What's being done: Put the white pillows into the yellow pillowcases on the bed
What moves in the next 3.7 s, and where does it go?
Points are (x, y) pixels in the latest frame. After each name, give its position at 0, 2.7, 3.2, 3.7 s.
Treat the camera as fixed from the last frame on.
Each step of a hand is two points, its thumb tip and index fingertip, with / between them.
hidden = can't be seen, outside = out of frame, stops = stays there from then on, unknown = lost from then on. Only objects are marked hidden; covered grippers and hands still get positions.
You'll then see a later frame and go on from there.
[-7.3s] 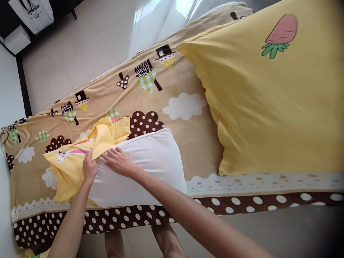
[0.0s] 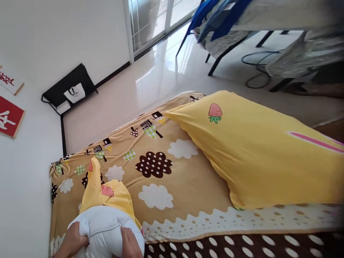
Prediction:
white pillow: (105, 231) outside outside outside
yellow pillowcase with small rabbit prints: (106, 195) (92, 224) (88, 227) hidden
left hand: (83, 240)/(83, 232) (102, 241)/(97, 245) (98, 245)/(91, 248) unknown

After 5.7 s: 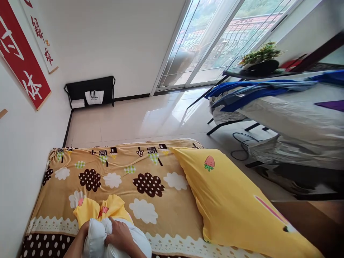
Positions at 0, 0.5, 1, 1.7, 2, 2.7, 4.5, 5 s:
white pillow: (114, 242) (117, 245) outside outside outside outside outside outside
right hand: (107, 243)/(106, 222) (113, 224)/(116, 221) (110, 239)/(112, 233) (105, 238)/(104, 233) (106, 244)/(107, 225) (111, 254)/(109, 234) outside/(107, 257) outside/(117, 238)

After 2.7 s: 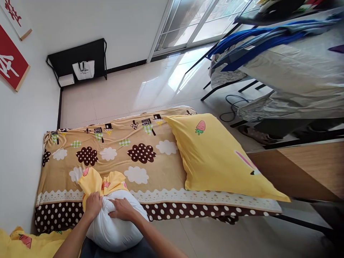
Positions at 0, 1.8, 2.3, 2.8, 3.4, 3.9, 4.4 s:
white pillow: (115, 222) (118, 225) (114, 220) (106, 217) (116, 210) (113, 210) (112, 209)
yellow pillowcase with small rabbit prints: (100, 184) (100, 185) (100, 180) (101, 176) stops
left hand: (100, 196)/(101, 198) (124, 198)/(124, 199) (112, 192)/(113, 195) (96, 229)/(93, 203) (101, 195)/(104, 195) (94, 197)/(94, 199) (94, 194)/(92, 198)
right hand: (111, 215)/(108, 201) (107, 230)/(107, 218) (118, 233)/(115, 204) (127, 208)/(120, 199) (96, 233)/(104, 192) (105, 216)/(101, 201) (107, 210)/(103, 200)

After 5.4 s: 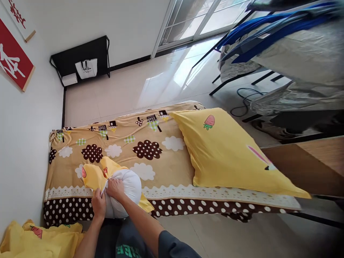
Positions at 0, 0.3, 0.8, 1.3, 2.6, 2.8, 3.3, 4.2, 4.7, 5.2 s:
white pillow: (123, 193) (126, 192) (119, 188) (122, 189) (130, 189) (129, 189) (125, 195) (125, 207) (123, 200) (123, 190)
yellow pillowcase with small rabbit prints: (100, 175) (102, 173) (99, 171) (99, 175) (109, 168) (108, 168) (109, 168) (113, 173) (111, 170) (110, 164)
left hand: (103, 192)/(103, 195) (107, 201)/(106, 196) (98, 188)/(100, 190) (103, 205)/(103, 196) (106, 184)/(107, 186) (104, 184)/(106, 186) (99, 186)/(103, 187) (115, 183)/(117, 180) (119, 180)/(119, 181) (117, 172)/(115, 174)
right hand: (108, 185)/(110, 185) (115, 188)/(114, 182) (111, 208)/(104, 184) (119, 196)/(111, 184) (124, 187)/(119, 174) (121, 191)/(117, 176) (119, 199)/(115, 180) (123, 204)/(119, 195) (124, 189)/(121, 184) (131, 199)/(134, 182)

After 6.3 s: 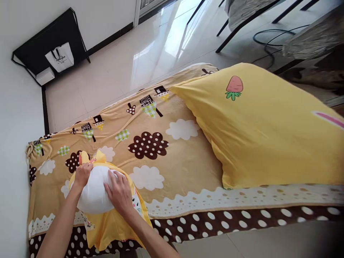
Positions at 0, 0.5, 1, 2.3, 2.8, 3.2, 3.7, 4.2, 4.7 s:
white pillow: (99, 189) (99, 189) (101, 183) (119, 171) (128, 171) (158, 204) (158, 199) (153, 200) (143, 207)
yellow pillowcase with small rabbit prints: (110, 219) (111, 216) (109, 214) (102, 193) (104, 193) (106, 192) (107, 192) (106, 192) (100, 200)
left hand: (91, 168)/(91, 171) (91, 169)/(92, 172) (92, 163)/(92, 166) (108, 150)/(111, 149) unknown
right hand: (104, 183)/(106, 172) (96, 188)/(96, 179) (104, 180)/(102, 169) (129, 161)/(130, 148) (133, 155)/(135, 158) (177, 194)/(178, 202) (175, 189)/(174, 192) (173, 189)/(173, 193) (164, 198)/(165, 205)

